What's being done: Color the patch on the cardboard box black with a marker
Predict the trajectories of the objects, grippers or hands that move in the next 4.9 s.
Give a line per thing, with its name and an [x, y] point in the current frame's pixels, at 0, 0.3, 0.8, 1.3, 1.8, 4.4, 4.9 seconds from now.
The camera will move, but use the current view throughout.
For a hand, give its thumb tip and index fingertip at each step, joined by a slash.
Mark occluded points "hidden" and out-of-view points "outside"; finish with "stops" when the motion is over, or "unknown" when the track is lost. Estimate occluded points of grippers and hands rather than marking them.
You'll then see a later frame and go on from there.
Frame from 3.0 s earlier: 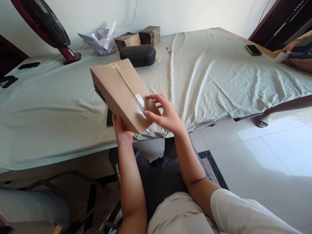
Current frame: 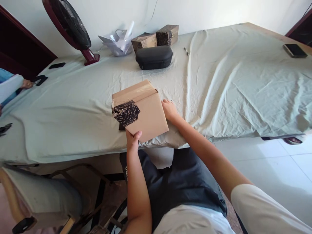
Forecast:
black marker: hidden [164, 105] [179, 100] [160, 105] [157, 110] hidden hidden
black smartphone: [121, 127] [121, 127] [121, 127] [121, 127] [121, 127] hidden [98, 138]
left hand: [140, 131]/[133, 119] [139, 130]/[133, 118] [140, 128]/[132, 116] [141, 121]/[135, 111] [141, 119]/[136, 110] unknown
right hand: [160, 108]/[159, 108] [162, 106]/[158, 104] [173, 101]/[173, 97] [151, 102]/[150, 103] [148, 105]/[148, 106] [158, 127]/[157, 97] [157, 128]/[157, 98]

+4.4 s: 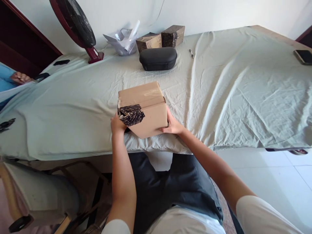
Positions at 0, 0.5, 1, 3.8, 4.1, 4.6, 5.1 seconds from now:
cardboard box with black scribbled patch: [143, 109] [142, 109] [143, 109] [160, 114] [166, 126] [168, 122] [170, 115]
black smartphone: hidden [96, 143] [110, 140] [120, 128] stops
right hand: [158, 132]/[159, 101] [157, 132]/[158, 101] [157, 130]/[158, 101] [172, 131]/[175, 111] [186, 113]/[167, 117] [185, 120]/[174, 120] [178, 140]/[179, 110]

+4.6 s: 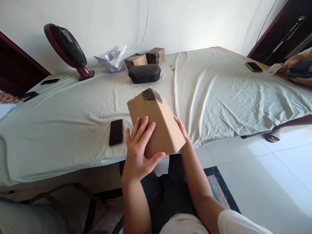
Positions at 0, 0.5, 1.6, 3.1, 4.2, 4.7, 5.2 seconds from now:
cardboard box with black scribbled patch: [157, 122] [159, 116] [132, 131] [140, 127] [140, 125] [127, 127] [130, 128]
black marker: hidden hidden hidden [148, 112] [169, 107] [158, 116] [151, 112]
left hand: [163, 151]/[153, 121] [149, 137]/[141, 121] [128, 147]/[119, 131] [132, 128]/[125, 119] [133, 130]/[128, 121] [117, 134]/[118, 127] [118, 135]/[118, 128]
right hand: [172, 120]/[164, 122] [168, 136]/[166, 112] [160, 130]/[151, 115] [138, 110]/[139, 107] [162, 109]/[163, 101] [161, 119]/[155, 115] [153, 115]/[150, 110]

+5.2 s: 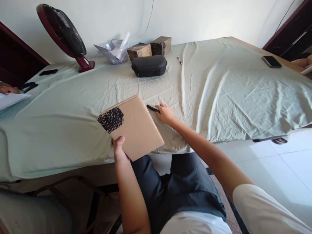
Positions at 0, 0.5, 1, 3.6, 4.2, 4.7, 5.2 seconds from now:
cardboard box with black scribbled patch: [133, 127] [134, 127] [134, 128] [146, 106] [146, 106] [151, 105] [147, 112]
black marker: [155, 109] [149, 104] [147, 102] [183, 104] stops
black smartphone: [113, 139] [113, 139] [113, 139] [133, 117] [121, 121] [125, 119] hidden
left hand: [121, 134]/[120, 125] [124, 136]/[123, 126] [124, 136]/[123, 126] [141, 121]/[112, 107] [127, 121]/[105, 110] [130, 121]/[123, 119] [119, 124]/[130, 111]
right hand: [157, 112]/[154, 107] [149, 108]/[148, 105] [150, 104]/[149, 104] [158, 125]/[162, 99] [158, 124]/[162, 98] [163, 116]/[162, 98] [169, 113]/[157, 106]

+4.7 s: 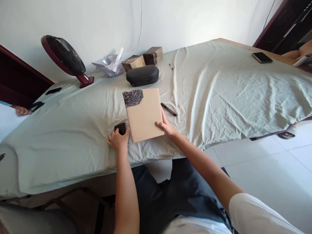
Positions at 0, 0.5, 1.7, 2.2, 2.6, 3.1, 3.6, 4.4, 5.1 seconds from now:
cardboard box with black scribbled patch: [144, 114] [139, 121] [138, 121] [145, 113] [144, 115] [142, 117] [145, 122] [147, 123] [143, 127]
black smartphone: [120, 129] hidden [115, 137] stops
left hand: [127, 131]/[121, 129] [111, 136]/[124, 121] [108, 130]/[129, 126] [125, 133]/[134, 127] unknown
right hand: [155, 124]/[154, 106] [160, 119]/[151, 114] [163, 118]/[157, 113] [156, 118]/[152, 110] [156, 122]/[155, 115] [153, 127]/[154, 108] [162, 125]/[154, 118] [161, 131]/[157, 116] [155, 132]/[153, 114]

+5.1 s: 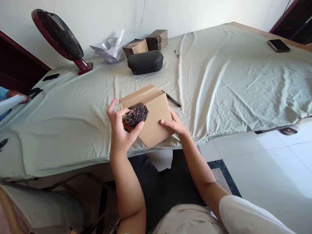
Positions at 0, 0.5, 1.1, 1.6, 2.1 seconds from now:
black marker: [174, 100] [174, 100] [166, 98] [165, 100] [168, 102]
left hand: [145, 123]/[132, 112] [144, 130]/[122, 106] [143, 130]/[141, 120] stops
right hand: [159, 121]/[157, 103] [157, 117]/[158, 99] [171, 101]/[169, 100] [166, 100]/[167, 103] [173, 108]/[172, 104]

